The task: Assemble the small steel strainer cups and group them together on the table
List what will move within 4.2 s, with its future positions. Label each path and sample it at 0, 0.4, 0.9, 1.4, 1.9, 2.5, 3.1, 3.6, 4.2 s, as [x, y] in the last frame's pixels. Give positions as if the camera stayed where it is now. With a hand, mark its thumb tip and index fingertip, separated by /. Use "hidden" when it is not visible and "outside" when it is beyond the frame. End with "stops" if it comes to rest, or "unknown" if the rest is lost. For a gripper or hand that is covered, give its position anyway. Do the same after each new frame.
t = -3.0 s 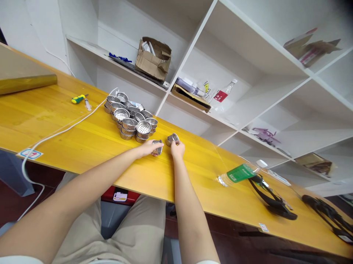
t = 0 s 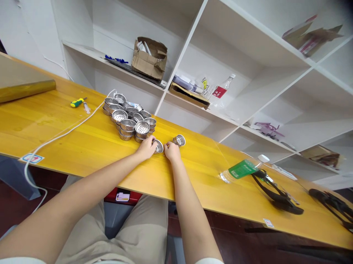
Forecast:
small steel strainer cup: [180, 140] [180, 140] [180, 140] [170, 132] [154, 137] [156, 139] [156, 141] [156, 141] [155, 137]
left hand: [156, 142]/[157, 141] [157, 153]/[163, 142] [152, 147]/[163, 141] [161, 142]/[161, 133] [158, 136]/[156, 133] [162, 143]/[159, 137] [162, 145]/[159, 137] [162, 145]/[159, 137] [161, 139]/[156, 133]
right hand: [165, 145]/[164, 148] [163, 145]/[162, 147] [175, 143]/[176, 142] [167, 138]/[165, 139] [161, 139]/[160, 141] [161, 138]/[163, 139] [160, 136]/[166, 144] [160, 136]/[165, 144] [167, 133]/[170, 141]

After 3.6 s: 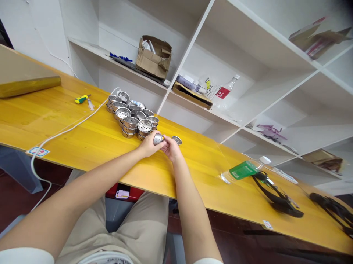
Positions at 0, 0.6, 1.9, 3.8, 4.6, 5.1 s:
left hand: [165, 143]/[161, 135] [164, 137]/[159, 130] [163, 149]/[157, 155] stops
right hand: [163, 134]/[168, 142] [170, 132]/[172, 140] [167, 138]/[166, 140] [163, 150]/[167, 151] [165, 144]/[166, 146] [167, 145]/[168, 149]

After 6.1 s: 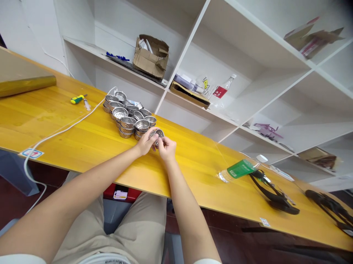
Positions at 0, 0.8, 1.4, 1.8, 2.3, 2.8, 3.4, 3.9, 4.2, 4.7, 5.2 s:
small steel strainer cup: [158, 136] [155, 138] [152, 137] [153, 138] [155, 138] [155, 141] [155, 146] [159, 140] [170, 131] [157, 132] [157, 132]
left hand: [159, 134]/[160, 130] [161, 139]/[159, 136] [156, 133]/[156, 135] [155, 132]/[155, 135] [155, 128]/[156, 134] [153, 124]/[160, 143] [157, 129]/[163, 151] [156, 131]/[162, 145] [153, 132]/[153, 140] [151, 125]/[155, 142] [162, 135]/[157, 164]
right hand: [158, 139]/[159, 145] [161, 139]/[160, 138] [156, 138]/[159, 147] [155, 136]/[158, 145] [171, 130]/[168, 140] [167, 141]/[166, 143] [169, 139]/[166, 142] [164, 135]/[169, 141] [172, 132]/[172, 138] [168, 130]/[167, 139] [154, 139]/[152, 134]

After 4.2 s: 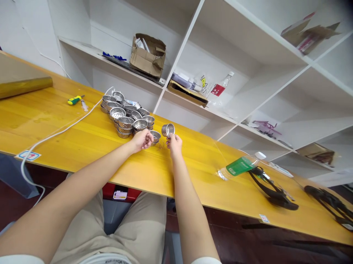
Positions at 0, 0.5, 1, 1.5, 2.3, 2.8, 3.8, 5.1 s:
small steel strainer cup: [168, 131] [155, 131] [155, 131] [155, 131] [155, 131] [155, 133] [153, 138] [154, 140]
left hand: [151, 131]/[152, 140] [150, 125]/[153, 142] [160, 135]/[155, 164] [161, 135]/[155, 165] [161, 135]/[157, 151] [156, 141]/[152, 152] [156, 133]/[157, 137] [159, 135]/[159, 140]
right hand: [171, 131]/[171, 138] [166, 129]/[165, 138] [152, 139]/[151, 133] [152, 140]/[149, 134] [169, 129]/[158, 131] [156, 136]/[155, 143] [107, 206]/[111, 197] [100, 222]/[98, 219]

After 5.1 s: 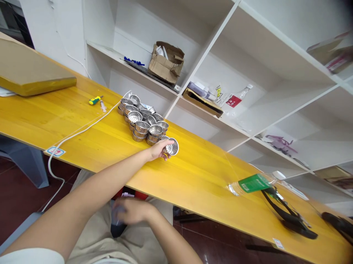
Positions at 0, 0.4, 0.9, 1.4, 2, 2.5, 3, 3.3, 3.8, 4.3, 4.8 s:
small steel strainer cup: [172, 147] [167, 143] [170, 144] [174, 155] [171, 147] [170, 145] [171, 144] [171, 145] [172, 146] [170, 145] [182, 138]
left hand: [175, 142]/[174, 147] [167, 131]/[171, 142] [170, 134]/[172, 143] [177, 147]/[175, 157] [174, 139]/[172, 145] [169, 134]/[170, 140] [169, 135]/[170, 139] [169, 132]/[172, 142] [168, 133]/[170, 146] [165, 129]/[172, 142] [174, 145]/[172, 152]
right hand: [113, 223]/[111, 220] [181, 139]/[183, 143] [177, 153]/[176, 154] [179, 145]/[179, 146] [187, 135]/[187, 139] [178, 138]/[177, 147] [177, 139]/[176, 149] [175, 137]/[176, 151] [171, 138]/[174, 150] [169, 140]/[175, 143] [181, 135]/[185, 144]

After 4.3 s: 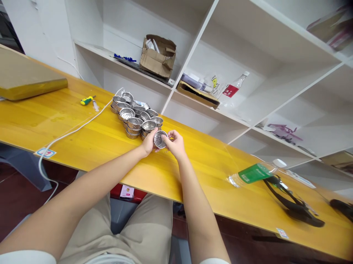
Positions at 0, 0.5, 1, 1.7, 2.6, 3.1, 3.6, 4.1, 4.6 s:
small steel strainer cup: [161, 136] [161, 136] [161, 136] [162, 137] [165, 136] [167, 139] [167, 139] [165, 139] [163, 138]
small steel strainer cup: [160, 139] [173, 131] [172, 133] [176, 140] [177, 139] [177, 139] [177, 139] [177, 139] hidden
left hand: [157, 125]/[165, 137] [168, 140]/[167, 148] [169, 149]/[168, 152] [162, 145]/[162, 140] [164, 144]/[163, 143] [170, 147]/[164, 143] [168, 147]/[163, 144] [162, 145]/[166, 129] [162, 142]/[166, 130]
right hand: [162, 135]/[168, 138] [174, 130]/[180, 139] [174, 130]/[179, 139] [180, 140]/[179, 143] [168, 148]/[172, 151] [167, 149]/[170, 148] [171, 146]/[173, 146] [173, 138]/[175, 138] [181, 128]/[180, 137]

